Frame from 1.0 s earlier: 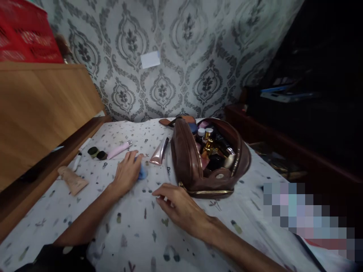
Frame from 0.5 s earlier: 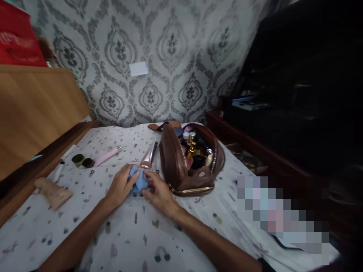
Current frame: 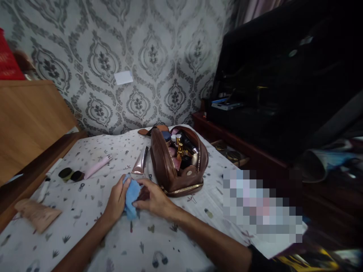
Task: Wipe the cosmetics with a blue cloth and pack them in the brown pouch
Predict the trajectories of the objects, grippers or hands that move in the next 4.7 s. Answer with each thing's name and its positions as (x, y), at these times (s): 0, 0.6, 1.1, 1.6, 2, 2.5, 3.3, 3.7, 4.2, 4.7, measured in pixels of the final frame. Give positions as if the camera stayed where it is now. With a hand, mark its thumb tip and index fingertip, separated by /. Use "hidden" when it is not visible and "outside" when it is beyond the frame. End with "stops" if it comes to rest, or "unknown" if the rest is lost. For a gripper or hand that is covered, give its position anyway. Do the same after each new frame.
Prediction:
blue cloth: (132, 198) (123, 205) (125, 205) (129, 208) (135, 205) (132, 207) (129, 207) (132, 207) (131, 206) (129, 208)
small pale yellow jar: hidden (135, 196) (137, 188) (137, 186) (139, 180) (141, 184) (137, 190) (138, 191) stops
left hand: (130, 178)/(132, 182) (130, 187)/(129, 182) (133, 185)/(132, 183) (141, 188)/(138, 181) (137, 185)/(135, 176) (132, 184)/(134, 189) (134, 186)/(132, 185) (140, 194)/(137, 185) (136, 191)/(136, 184) (134, 188)/(133, 190)
right hand: (131, 207)/(131, 185) (126, 213)/(132, 192) (131, 201)/(133, 182) (131, 197)/(136, 178) (139, 189)/(138, 174) (138, 191)/(139, 181) (132, 202)/(135, 182) (133, 201)/(134, 184) (135, 197)/(135, 184) (137, 200)/(137, 187)

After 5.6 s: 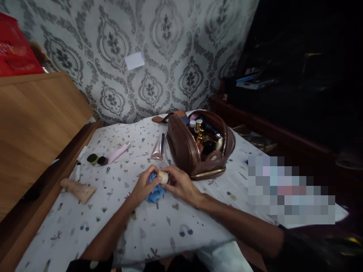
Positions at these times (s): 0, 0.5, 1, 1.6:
right hand: (161, 184)/(159, 172) (161, 183)/(160, 175) (160, 178)/(160, 177) (162, 174)/(158, 174)

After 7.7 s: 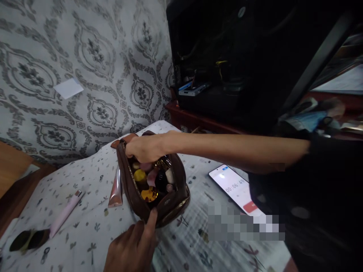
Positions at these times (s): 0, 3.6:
right hand: (139, 161)/(137, 166) (148, 175)/(150, 173)

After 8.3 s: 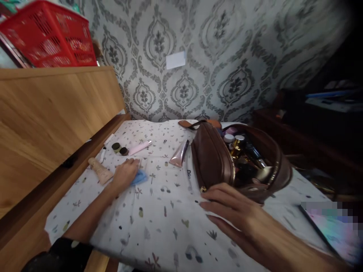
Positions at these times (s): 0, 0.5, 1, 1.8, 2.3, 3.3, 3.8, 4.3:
blue cloth: (139, 178) (128, 163) (140, 173) (169, 197) (168, 191) (169, 197) (165, 194) (168, 193)
small jar with black lid: (124, 152) (125, 152) (137, 163) (165, 188) (173, 198) (172, 188) (171, 187) (173, 185)
left hand: (136, 165)/(137, 164) (130, 149)/(126, 150) unknown
right hand: (211, 216)/(197, 212) (167, 195)/(161, 192) (173, 190)/(168, 179) (170, 204)/(166, 183) (171, 209)/(168, 177) (173, 197)/(172, 174) (172, 193)/(174, 175) (175, 193)/(177, 171)

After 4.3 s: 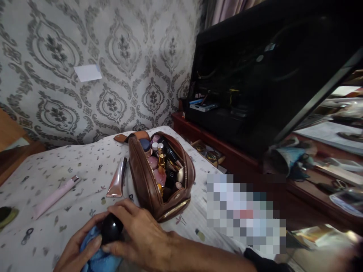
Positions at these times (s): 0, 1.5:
blue cloth: (99, 255) (137, 159)
small jar with black lid: (112, 228) (180, 146)
left hand: (97, 226)/(103, 215) (163, 170)/(168, 171)
right hand: (99, 260)/(102, 217) (177, 154)/(174, 139)

